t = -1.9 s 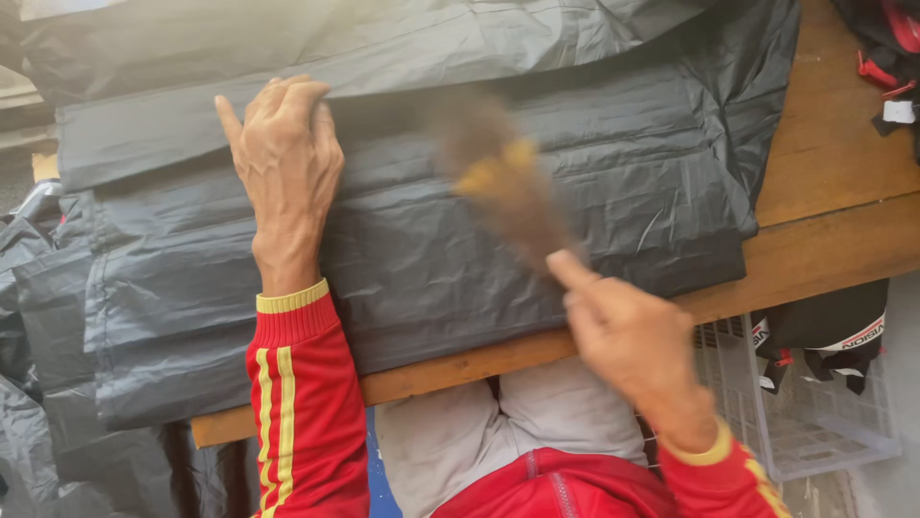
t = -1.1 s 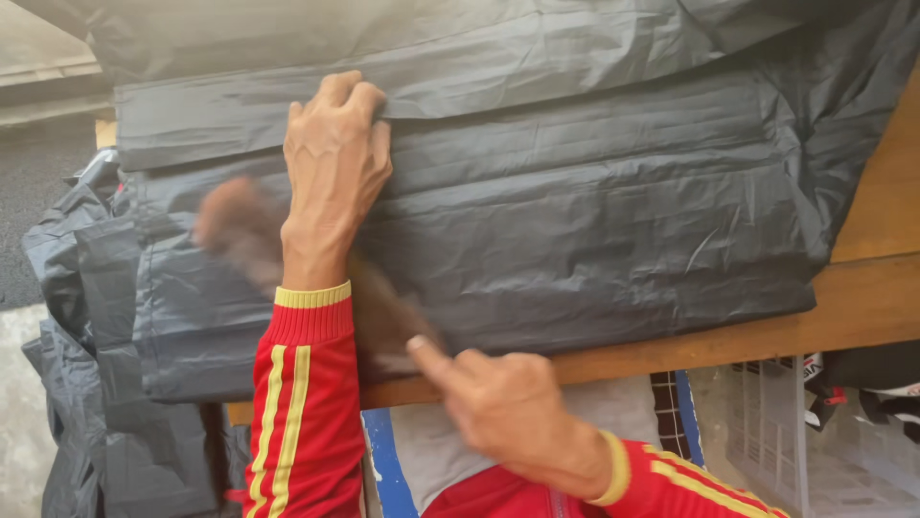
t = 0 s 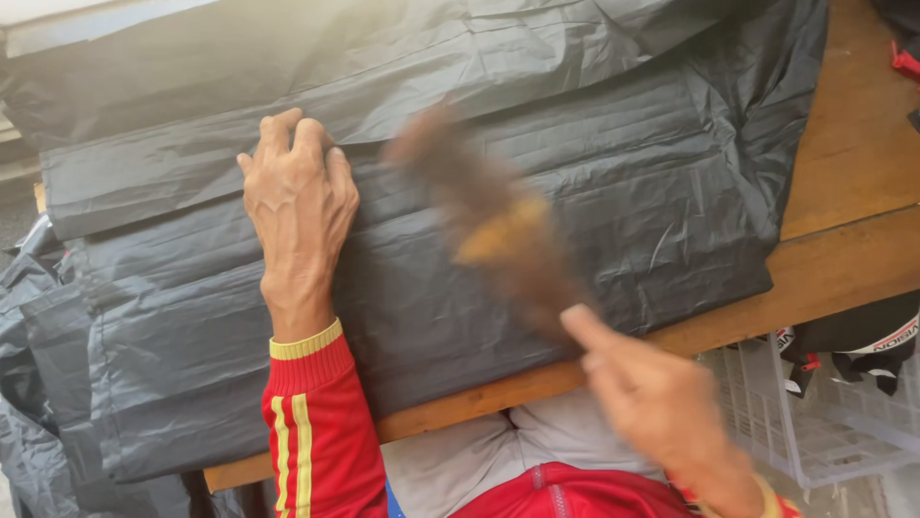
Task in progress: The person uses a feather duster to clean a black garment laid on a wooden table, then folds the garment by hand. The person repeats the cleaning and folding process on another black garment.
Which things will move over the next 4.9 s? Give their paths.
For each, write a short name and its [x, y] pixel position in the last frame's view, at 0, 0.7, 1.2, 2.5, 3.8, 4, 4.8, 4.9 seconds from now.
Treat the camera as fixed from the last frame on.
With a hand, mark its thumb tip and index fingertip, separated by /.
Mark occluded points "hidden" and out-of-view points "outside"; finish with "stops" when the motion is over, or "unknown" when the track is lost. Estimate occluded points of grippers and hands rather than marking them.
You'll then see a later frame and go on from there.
brown and yellow feather duster: [506, 237] [383, 251] [393, 251] [645, 217] [419, 328] [242, 396] [700, 188] [680, 195]
black garment: [424, 230] [448, 190] [454, 192] [432, 208] stops
left hand: [318, 152]/[322, 162] [309, 161]/[311, 158] [301, 150]/[310, 145] [498, 227]/[478, 172] [394, 295]/[358, 245] [398, 328]/[356, 272] [446, 393]/[480, 358] [459, 376]/[496, 353]
right hand: [597, 361]/[577, 315] [499, 341]/[463, 294] [477, 377]/[454, 322] [703, 348]/[695, 303] [501, 446]/[464, 409] [387, 476]/[351, 458] [708, 338]/[705, 309] [688, 348]/[687, 320]

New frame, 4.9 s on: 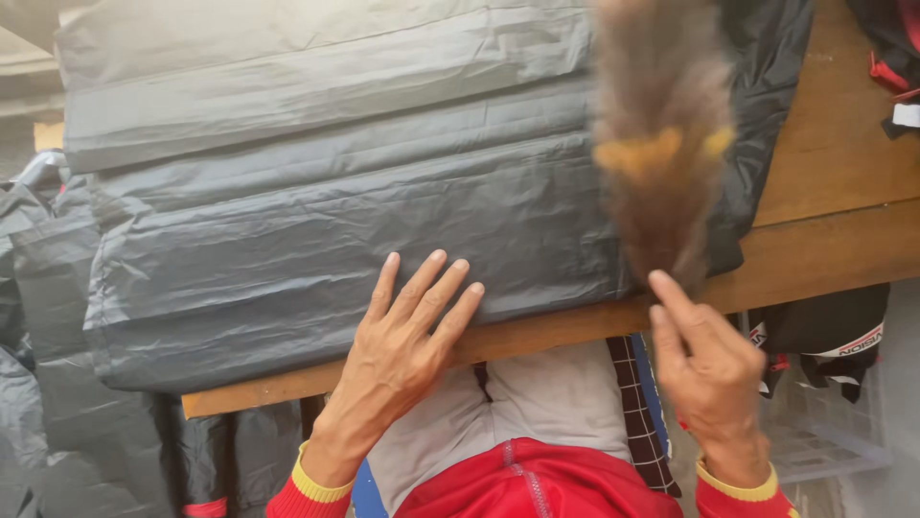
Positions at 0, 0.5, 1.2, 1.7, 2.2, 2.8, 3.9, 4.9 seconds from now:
brown and yellow feather duster: [663, 158] [540, 180] [583, 164] [587, 166] [690, 88] [515, 185] [515, 95] [696, 22]
black garment: [424, 173] [424, 173] [436, 167] [437, 168] [446, 208] [451, 242] [414, 212] [432, 213]
left hand: [442, 310]/[479, 289] [466, 304]/[481, 285] [464, 311]/[482, 292] [396, 297]/[423, 283] [545, 358]/[556, 349] [297, 200]/[248, 147] [408, 327]/[408, 307] [633, 458]/[642, 420]
right hand: [660, 305]/[660, 276] [604, 313]/[589, 277] [654, 303]/[649, 247] [649, 300]/[651, 251] [683, 254]/[698, 210] [547, 321]/[598, 286] [617, 191]/[647, 96] [675, 126]/[701, 61]

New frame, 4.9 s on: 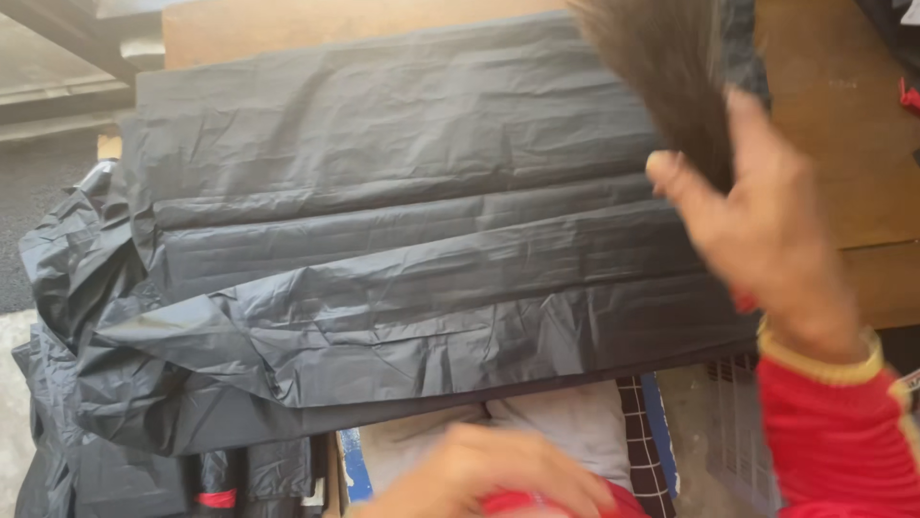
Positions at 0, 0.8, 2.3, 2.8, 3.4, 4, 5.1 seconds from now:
brown and yellow feather duster: [668, 65] [558, 180] [613, 90] [620, 82] [749, 32] [601, 56] [581, 75]
black garment: [424, 237] [438, 210] [415, 201] stops
left hand: [559, 491]/[581, 454] [380, 44]/[378, 43] [584, 110]/[591, 75] [614, 87]/[613, 50] [605, 61]/[570, 2] [572, 33]/outside [539, 18]/outside
right hand: [650, 163]/[678, 100] [591, 324]/[599, 270] [680, 212]/[666, 168] [699, 205]/[677, 164] [745, 170]/[741, 127] [639, 206]/[621, 164] [622, 204]/[611, 165]

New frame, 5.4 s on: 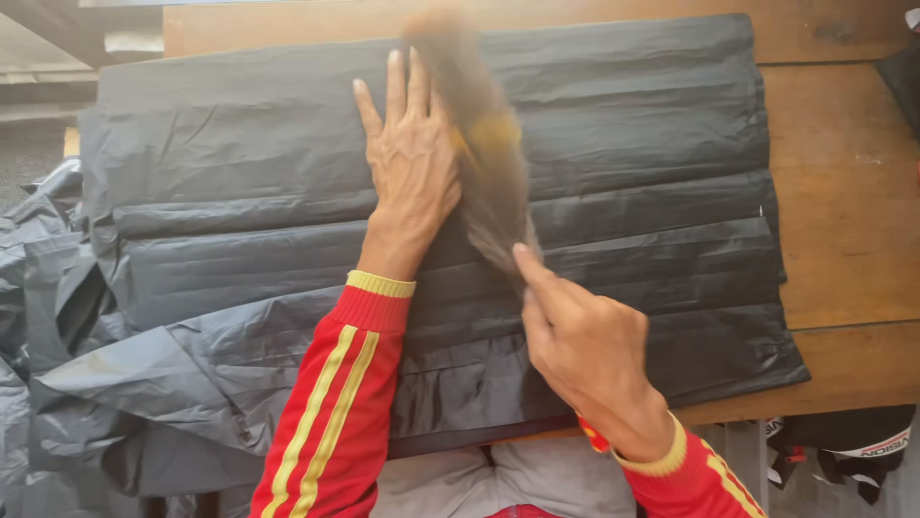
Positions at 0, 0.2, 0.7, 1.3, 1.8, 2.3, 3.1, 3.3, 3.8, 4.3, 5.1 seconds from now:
brown and yellow feather duster: [489, 147] [599, 129] [588, 131] [677, 110] [716, 118] [792, 129] [567, 158] [612, 156] [434, 136] [556, 126] [340, 138]
black garment: [431, 245] [431, 245] [443, 241] [531, 244] [524, 228] stops
left hand: [440, 136]/[436, 70] [458, 116]/[434, 64] [467, 116]/[440, 63] [542, 99]/[519, 48] [512, 106]/[497, 53] [514, 105]/[498, 53] [509, 104]/[489, 50] [508, 103]/[485, 51] [370, 83]/[364, 48] [319, 73]/[298, 30] [233, 67]/[247, 23]
right hand: [550, 292]/[531, 243] [645, 269]/[630, 222] [638, 268]/[625, 220] [687, 259]/[685, 212] [703, 250]/[694, 211] [770, 250]/[765, 216] [620, 294]/[604, 251] [642, 295]/[632, 253] [499, 304]/[482, 252] [542, 261]/[539, 218] [419, 269]/[408, 221]

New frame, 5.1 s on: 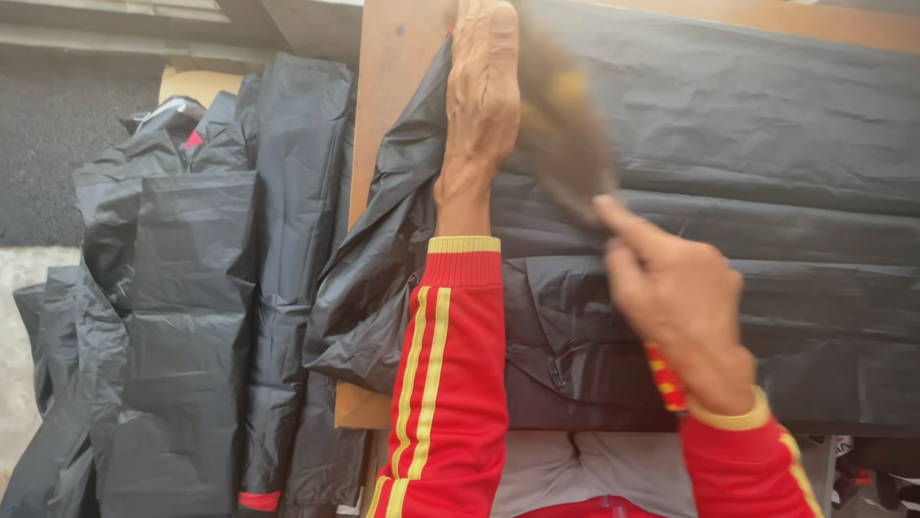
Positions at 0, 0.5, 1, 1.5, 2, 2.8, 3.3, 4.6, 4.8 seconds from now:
brown and yellow feather duster: [558, 112] [609, 155] [662, 159] [634, 252] outside outside [855, 277] outside [800, 266]
black garment: [661, 209] [661, 209] [661, 209] [661, 209] [661, 209] [764, 262] [759, 270] [869, 279] [869, 279]
left hand: [504, 23]/outside [546, 40]/outside [562, 47]/[550, 2] [572, 52]/[559, 10] [776, 267]/[778, 232] [878, 180]/[890, 206] [838, 218]/[842, 201] [813, 273]/[821, 187] [811, 274]/[807, 194]
right hand: [621, 253]/[604, 204] [668, 287]/[654, 239] [719, 295]/[706, 248] [734, 387]/[720, 340] [898, 400]/outside outside [860, 418]/[874, 380] outside [885, 383]/[877, 341]

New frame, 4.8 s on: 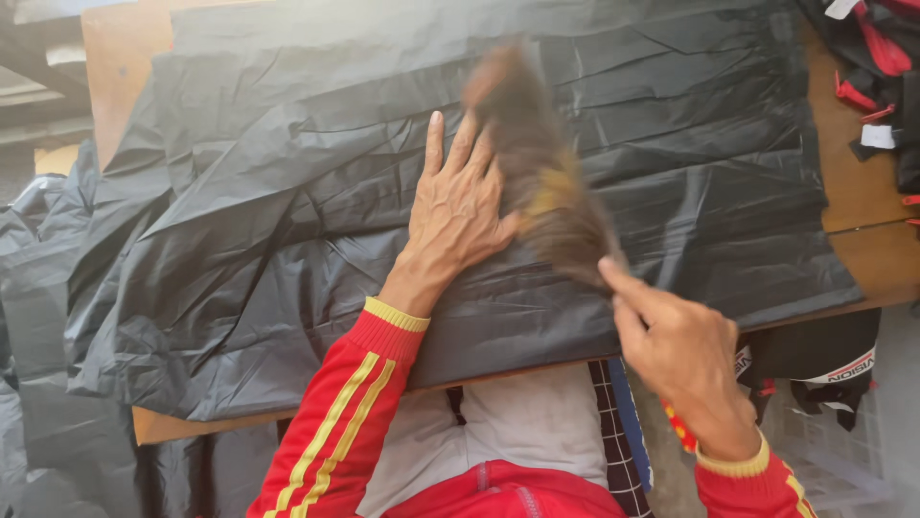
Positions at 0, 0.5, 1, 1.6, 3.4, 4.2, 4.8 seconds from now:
brown and yellow feather duster: [546, 194] [606, 151] [575, 189] [706, 179] hidden [659, 133] [694, 162]
black garment: [474, 194] [422, 202] [390, 208] [383, 212] stops
left hand: [544, 200]/[513, 125] [473, 206]/[444, 124] [523, 214]/[511, 192] [579, 198]/[575, 132] [556, 153]/[534, 85] [576, 152]/[559, 93] [571, 150]/[561, 87]
right hand: [642, 287]/[627, 249] [644, 277]/[641, 239] [607, 326]/[605, 288] [699, 309]/[711, 278] unknown

